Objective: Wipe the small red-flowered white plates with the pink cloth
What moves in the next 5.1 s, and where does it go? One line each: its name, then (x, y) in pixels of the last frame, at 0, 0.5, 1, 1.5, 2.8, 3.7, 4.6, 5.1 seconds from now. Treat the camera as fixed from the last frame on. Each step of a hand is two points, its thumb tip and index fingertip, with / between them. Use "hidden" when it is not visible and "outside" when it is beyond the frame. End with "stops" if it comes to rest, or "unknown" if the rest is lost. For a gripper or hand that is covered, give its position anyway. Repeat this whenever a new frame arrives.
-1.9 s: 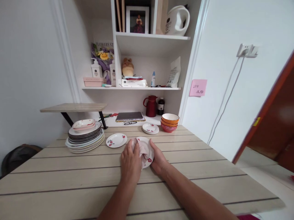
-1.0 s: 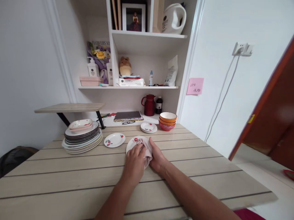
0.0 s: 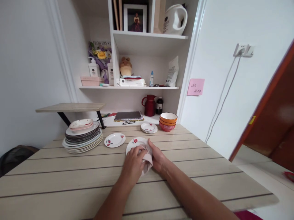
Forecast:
pink cloth: (145, 161) (136, 155) (143, 149) (141, 152) (140, 152) (134, 148) (145, 154) (141, 151)
left hand: (142, 162)/(148, 153) (132, 154)/(131, 148) (142, 158)/(141, 143) (138, 156)/(144, 149) (136, 151)/(138, 149) (133, 152)/(137, 146) (142, 158)/(147, 151) (135, 153)/(139, 146)
right hand: (147, 139)/(139, 146) (139, 146)/(136, 146) (147, 141)/(142, 139) (144, 141)/(138, 143) (150, 137)/(136, 141) (149, 138)/(138, 140) (148, 140)/(141, 142) (146, 140)/(140, 142)

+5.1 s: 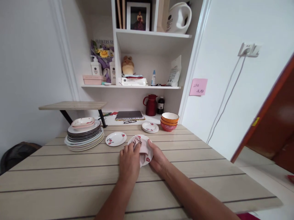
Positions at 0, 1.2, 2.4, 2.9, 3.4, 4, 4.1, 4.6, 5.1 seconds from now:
pink cloth: (142, 150) (148, 161) (142, 150) (147, 155) (146, 154) (145, 155) (147, 157) (140, 153) (143, 153)
left hand: (137, 152)/(140, 145) (145, 160)/(150, 155) (140, 153)/(145, 146) (141, 155)/(146, 148) (139, 156)/(143, 149) (139, 156)/(142, 147) (142, 158)/(146, 149) (138, 156)/(143, 154) (142, 158)/(146, 150)

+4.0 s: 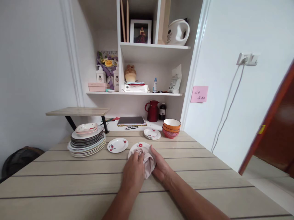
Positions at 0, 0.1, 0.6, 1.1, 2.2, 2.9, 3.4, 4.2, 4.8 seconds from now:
left hand: (141, 164)/(144, 155) (145, 166)/(148, 157) (141, 164)/(145, 162) (144, 166)/(148, 158) (145, 169)/(150, 164) (148, 172)/(152, 167) (144, 166)/(147, 156) (147, 165)/(148, 161) (128, 148)/(126, 144)

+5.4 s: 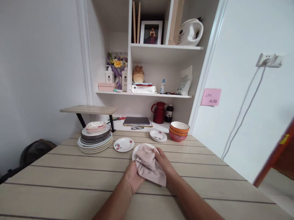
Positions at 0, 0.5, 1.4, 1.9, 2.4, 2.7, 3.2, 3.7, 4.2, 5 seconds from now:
small white plate with red flowers: (145, 156) (134, 155) (145, 165) (145, 162) (146, 163) (145, 163) (142, 159) (141, 159) (146, 166) (144, 161)
pink cloth: (149, 164) (137, 159) (143, 158) (143, 163) (145, 163) (146, 163) (141, 164) (147, 161) (145, 161) (148, 162)
left hand: (147, 155)/(152, 150) (138, 153)/(142, 149) (140, 152)/(151, 153) (140, 151)/(150, 154) (138, 152)/(149, 153) (138, 152)/(149, 153) (135, 151)/(145, 152) (135, 151)/(145, 149) (141, 153)/(151, 153) (138, 151)/(147, 150)
right hand: (152, 149)/(151, 148) (147, 168)/(139, 154) (147, 157)/(140, 150) (146, 167)/(137, 155) (148, 162)/(140, 157) (148, 163)/(141, 159) (147, 169)/(137, 159) (151, 162)/(144, 155) (150, 161)/(141, 155) (154, 161)/(146, 155)

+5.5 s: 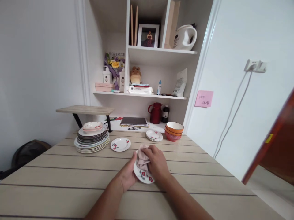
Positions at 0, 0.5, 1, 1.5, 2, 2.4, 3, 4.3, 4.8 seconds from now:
small white plate with red flowers: (145, 167) (141, 161) (139, 159) (144, 165) (142, 165) (139, 161) (141, 162) (146, 168) (145, 170)
pink cloth: (144, 159) (138, 168) (142, 164) (144, 159) (141, 165) (143, 162) (143, 160) (144, 158) (142, 163)
left hand: (139, 152)/(149, 153) (136, 151)/(146, 152) (134, 150)/(144, 150) (137, 150)/(149, 152) (137, 151)/(146, 153) (133, 149)/(144, 150) (135, 149)/(145, 150) (142, 155)/(149, 155) (140, 153)/(150, 155)
right hand: (149, 159)/(142, 151) (145, 165)/(135, 157) (147, 165)/(138, 156) (152, 161)/(142, 150) (147, 164)/(136, 155) (150, 164)/(141, 156) (151, 163)/(143, 154) (152, 161)/(143, 150) (148, 164)/(138, 154)

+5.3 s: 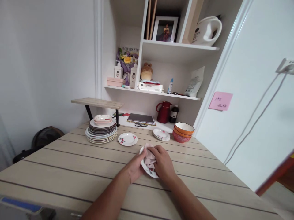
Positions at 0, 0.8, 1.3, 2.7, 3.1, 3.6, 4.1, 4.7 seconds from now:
small white plate with red flowers: (150, 163) (148, 157) (151, 161) (151, 161) (147, 157) (145, 155) (150, 161) (152, 166)
pink cloth: (149, 157) (149, 158) (153, 154) (154, 154) (146, 163) (147, 161) (152, 155) (151, 156)
left hand: (148, 149)/(155, 151) (145, 148)/(153, 149) (147, 149)/(155, 149) (146, 148)/(155, 149) (144, 147)/(152, 149) (141, 145)/(151, 148) (146, 148)/(153, 149) (148, 150)/(156, 153)
right hand: (157, 160)/(148, 149) (156, 161)/(146, 152) (160, 158)/(152, 147) (161, 158)/(153, 147) (153, 163)/(142, 152) (154, 163)/(145, 153) (161, 159)/(151, 148) (159, 160)/(149, 147)

